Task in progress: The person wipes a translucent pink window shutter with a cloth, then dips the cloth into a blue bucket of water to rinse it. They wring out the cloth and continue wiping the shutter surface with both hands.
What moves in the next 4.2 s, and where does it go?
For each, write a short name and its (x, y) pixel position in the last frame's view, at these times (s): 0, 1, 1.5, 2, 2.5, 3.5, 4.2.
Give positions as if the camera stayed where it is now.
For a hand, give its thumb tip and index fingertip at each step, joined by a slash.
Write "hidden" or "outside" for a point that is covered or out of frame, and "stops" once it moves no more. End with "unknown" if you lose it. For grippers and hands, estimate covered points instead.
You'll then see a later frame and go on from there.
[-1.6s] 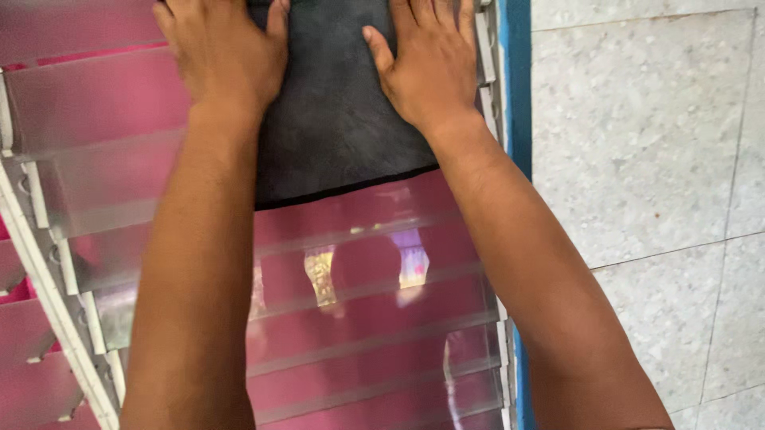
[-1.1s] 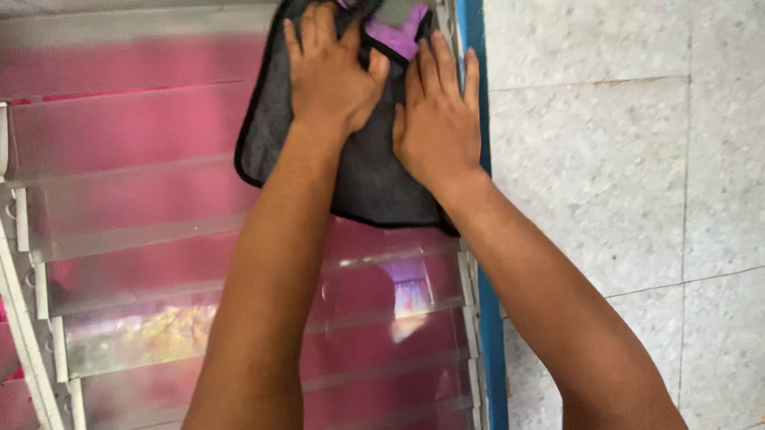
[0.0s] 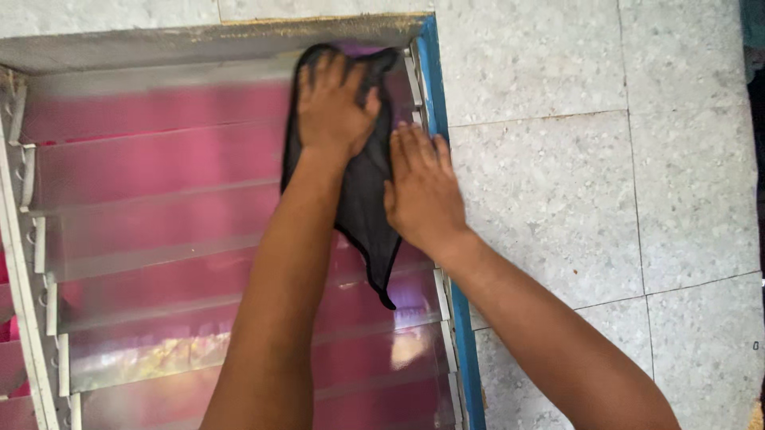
dark gray and purple cloth: (353, 161) (332, 144) (173, 155) (221, 124) (362, 141) (168, 152) (166, 155)
left hand: (373, 94)/(359, 61) (361, 76)/(348, 46) (192, 63)/(164, 37) (279, 77)/(254, 47) (409, 85)/(393, 61) (176, 76)/(149, 42) (189, 80)/(152, 50)
right hand: (388, 185)/(397, 131) (336, 189)/(340, 140) (231, 191)/(234, 146) (281, 204)/(294, 152) (389, 198)/(407, 138) (175, 176)/(195, 118) (232, 177)/(216, 120)

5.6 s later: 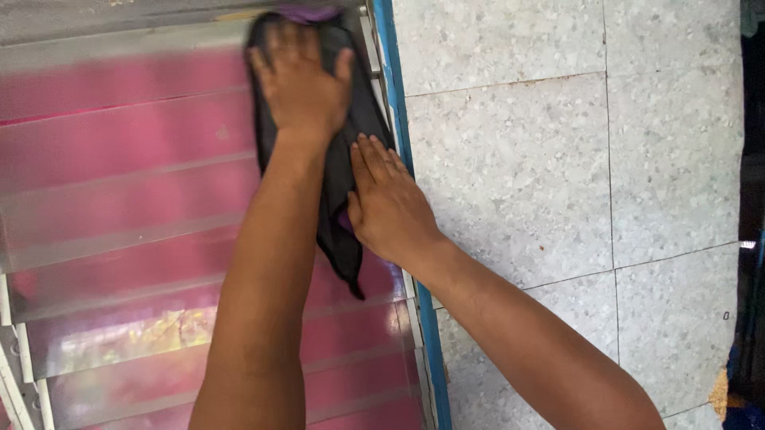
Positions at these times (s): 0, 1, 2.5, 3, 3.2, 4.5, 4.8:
dark gray and purple cloth: (325, 137) (323, 110) (191, 214) (53, 230) (14, 226) (124, 194) (113, 204)
left hand: (345, 53)/(303, 27) (379, 59)/(355, 34) (241, 156)/(215, 121) (110, 154)/(69, 122) (75, 149)/(29, 115) (150, 123)/(139, 103) (136, 130)/(121, 109)
right hand: (354, 195)/(356, 147) (358, 192)/(358, 140) (214, 272)/(214, 215) (91, 285)/(86, 223) (53, 291)/(42, 224) (200, 122)/(194, 100) (215, 107)/(198, 96)

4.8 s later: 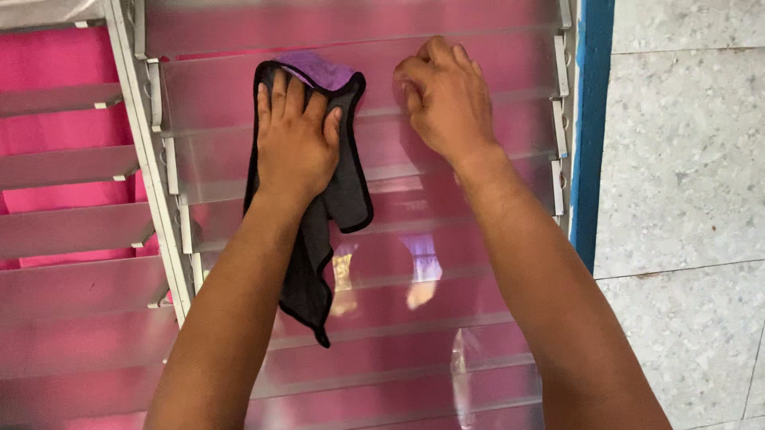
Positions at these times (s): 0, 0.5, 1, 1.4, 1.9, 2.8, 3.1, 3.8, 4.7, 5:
left hand: (338, 112)/(323, 91) (343, 111)/(327, 92) (343, 110)/(327, 88) (343, 109)/(321, 86) (342, 112)/(325, 75) (350, 99)/(343, 68) (353, 96)/(345, 66) (352, 98)/(341, 70) (348, 101)/(337, 74) (348, 102)/(338, 76)
right hand: (411, 90)/(400, 79) (427, 78)/(416, 75) (427, 71)/(419, 69) (429, 74)/(419, 71) (428, 76)/(417, 72) (411, 72)/(420, 67) (406, 72)/(413, 66) (410, 77)/(416, 62) (413, 86)/(430, 63) (412, 85)/(428, 63)

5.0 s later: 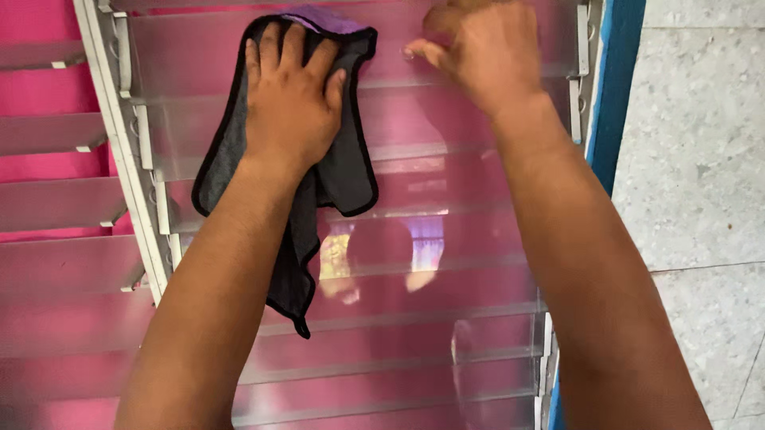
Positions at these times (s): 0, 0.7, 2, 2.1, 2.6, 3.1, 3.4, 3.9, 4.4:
right hand: (416, 57)/(436, 31) (415, 63)/(435, 35) (410, 62)/(428, 34) (410, 63)/(426, 34) (420, 58)/(418, 54) (409, 59)/(419, 43) (412, 59)/(413, 50) (396, 51)/(426, 41) (403, 50)/(413, 40)

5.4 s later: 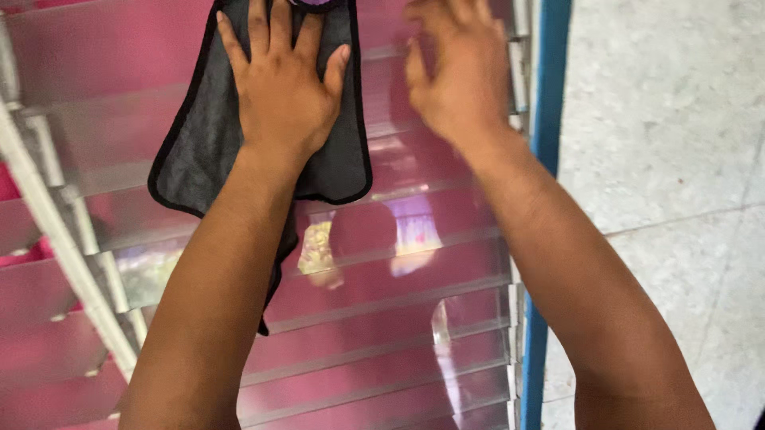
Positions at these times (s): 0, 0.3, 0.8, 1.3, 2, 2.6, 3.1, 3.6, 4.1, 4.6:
dark gray and purple cloth: (269, 131) (350, 131) (411, 134) (407, 176) (242, 219) (169, 241) (143, 251) (291, 234) (417, 207) (450, 208)
left hand: (343, 48)/(315, 1) (421, 45)/(386, 2) (496, 54)/(474, 14) (449, 131)/(453, 93) (299, 183)/(265, 127) (228, 190)/(175, 147) (220, 185)/(150, 164) (359, 185)/(327, 150) (474, 166)/(458, 116) (511, 181)/(500, 137)
right hand: (419, 52)/(412, 19) (441, 113)/(440, 77) (501, 135)/(509, 90) (444, 133)/(439, 93) (283, 188)/(278, 141) (208, 226)/(212, 179) (251, 251)/(241, 197) (351, 231)/(352, 183) (485, 188)/(478, 143) (512, 204)/(505, 159)

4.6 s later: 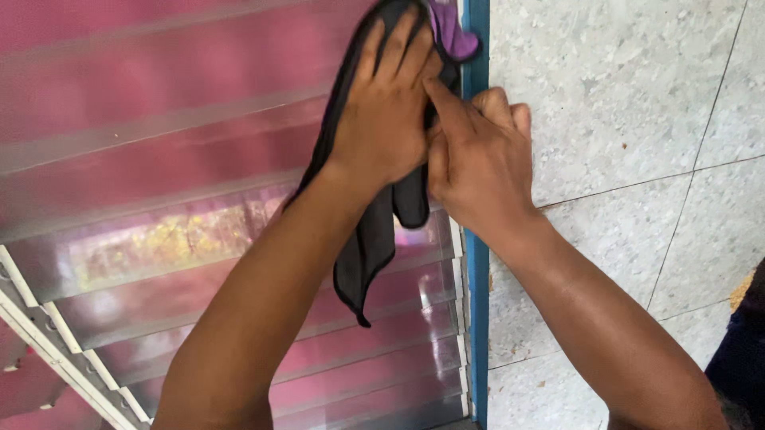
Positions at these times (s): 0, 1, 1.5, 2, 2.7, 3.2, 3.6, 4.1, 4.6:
dark gray and purple cloth: (382, 143) (378, 204) (233, 227) (124, 250) (209, 226) (126, 248) (60, 248) (88, 280) (210, 262)
left hand: (445, 110)/(435, 57) (412, 177)/(405, 127) (260, 194)/(247, 154) (150, 205)/(119, 173) (237, 173)/(208, 141) (143, 187)/(94, 154) (108, 209)/(57, 177) (134, 240)/(97, 214) (269, 236)/(246, 211)
right hand: (441, 136)/(431, 84) (378, 198)/(368, 159) (264, 230)/(252, 191) (210, 234)/(196, 191) (254, 216)/(244, 177) (218, 229)/(204, 189) (161, 255)/(139, 213) (162, 274)/(146, 231) (253, 261)/(241, 224)

